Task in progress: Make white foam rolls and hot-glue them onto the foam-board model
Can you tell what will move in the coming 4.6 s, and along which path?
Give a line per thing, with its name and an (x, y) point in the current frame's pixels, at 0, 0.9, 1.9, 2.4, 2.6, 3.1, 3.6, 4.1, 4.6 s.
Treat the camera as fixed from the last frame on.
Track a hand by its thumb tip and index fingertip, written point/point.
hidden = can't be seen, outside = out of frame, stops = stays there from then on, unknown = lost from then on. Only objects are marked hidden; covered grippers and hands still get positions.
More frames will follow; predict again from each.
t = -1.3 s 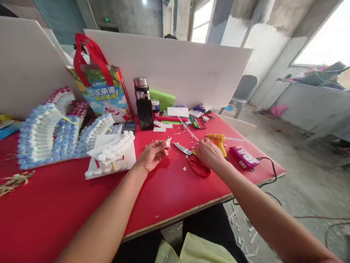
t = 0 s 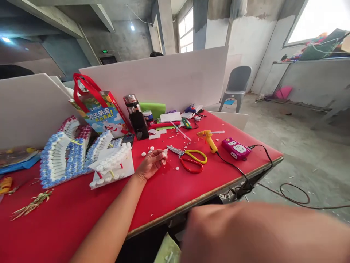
yellow hot glue gun: (208, 137) (208, 137) (175, 144) (172, 147) stops
small white foam piece: (165, 153) (161, 153) (152, 147) (155, 149) stops
left hand: (161, 155)/(162, 153) (159, 155)/(161, 154) (150, 149)/(150, 150) (153, 150)/(153, 151) (154, 150)/(154, 151) (152, 149)/(152, 151) (154, 150)/(154, 151) (155, 149)/(156, 149) (157, 149)/(157, 149)

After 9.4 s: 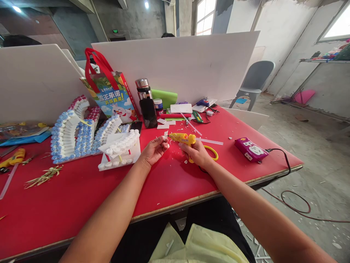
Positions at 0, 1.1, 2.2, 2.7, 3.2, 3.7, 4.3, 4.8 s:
yellow hot glue gun: (185, 139) (186, 138) (191, 134) (214, 128) (214, 130) (210, 131) stops
small white foam piece: (166, 135) (166, 137) (166, 136) (166, 137) (167, 138) (171, 141) stops
left hand: (164, 137)/(163, 139) (165, 138)/(165, 139) (164, 138)/(163, 139) (164, 139)/(165, 139) (167, 140)/(166, 138) (173, 143)/(172, 141) stops
right hand: (180, 144)/(185, 153) (181, 143)/(187, 154) (184, 139)/(187, 149) (208, 130)/(211, 137) (207, 136)/(213, 137) (181, 139)/(177, 132) (176, 143)/(172, 140) (176, 143)/(175, 142)

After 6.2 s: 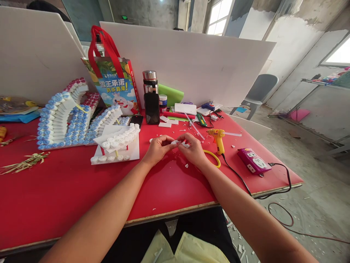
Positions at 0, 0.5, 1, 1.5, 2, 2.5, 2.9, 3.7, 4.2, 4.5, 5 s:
left hand: (179, 145)/(177, 143) (178, 144)/(177, 144) (178, 144)/(175, 143) (178, 144)/(175, 140) (178, 145)/(178, 141) (179, 144)/(174, 142) (172, 138)/(170, 141) (170, 136)/(170, 140) (172, 138)/(169, 142) (175, 140)/(171, 145) (175, 139)/(171, 145)
right hand: (179, 144)/(178, 142) (180, 144)/(178, 143) (182, 146)/(176, 144) (182, 148)/(175, 144) (180, 149)/(172, 144) (181, 147)/(170, 143) (183, 145)/(175, 134) (179, 148)/(170, 137) (179, 148)/(170, 140) (179, 148)/(173, 145) (179, 149)/(171, 144)

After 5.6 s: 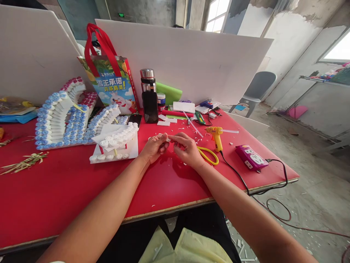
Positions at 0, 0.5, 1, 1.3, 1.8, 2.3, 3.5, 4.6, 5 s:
yellow hot glue gun: (216, 134) (216, 134) (216, 134) (216, 134) (216, 134) (216, 134) (191, 117) (183, 128) (182, 129)
small white foam piece: (167, 139) (169, 137) (172, 138) (173, 139) (174, 139) (170, 136) (160, 129) stops
left hand: (168, 133)/(169, 141) (169, 136)/(170, 135) (174, 140)/(174, 137) (175, 141)/(175, 138) (173, 141)/(176, 138) (171, 138)/(171, 135) (160, 129)/(160, 128) (161, 130)/(163, 131) (161, 130)/(163, 131)
right hand: (176, 147)/(167, 138) (177, 143)/(173, 133) (174, 139)/(176, 138) (175, 139)/(176, 140) (178, 134)/(177, 140) (219, 146)/(222, 142) (185, 120)/(182, 129) (177, 132)/(182, 145) (177, 134)/(182, 145)

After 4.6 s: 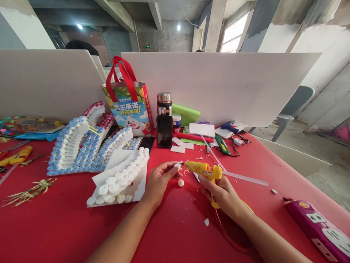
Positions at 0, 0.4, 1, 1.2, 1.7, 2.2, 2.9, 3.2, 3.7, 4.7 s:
yellow hot glue gun: (208, 172) (207, 173) (208, 173) (208, 172) (221, 163) (255, 173) (262, 187) stops
small white foam piece: (178, 167) (178, 166) (178, 167) (179, 166) (180, 166) (183, 172) (186, 177) (189, 177) stops
left hand: (178, 167)/(179, 165) (178, 166)/(179, 164) (179, 168)/(180, 166) (180, 168)/(180, 166) (180, 169)/(180, 166) (184, 176)/(183, 172) (188, 180)/(188, 174) (190, 182)/(190, 177) (192, 183)/(192, 177) (193, 183)/(192, 179)
right hand: (200, 175)/(206, 193) (198, 176)/(205, 193) (199, 175)/(207, 193) (200, 175)/(208, 193) (211, 166)/(214, 182) (242, 173)/(256, 190) (225, 199)/(217, 190) (196, 181)/(190, 175) (198, 183)/(191, 176) (198, 188)/(186, 181)

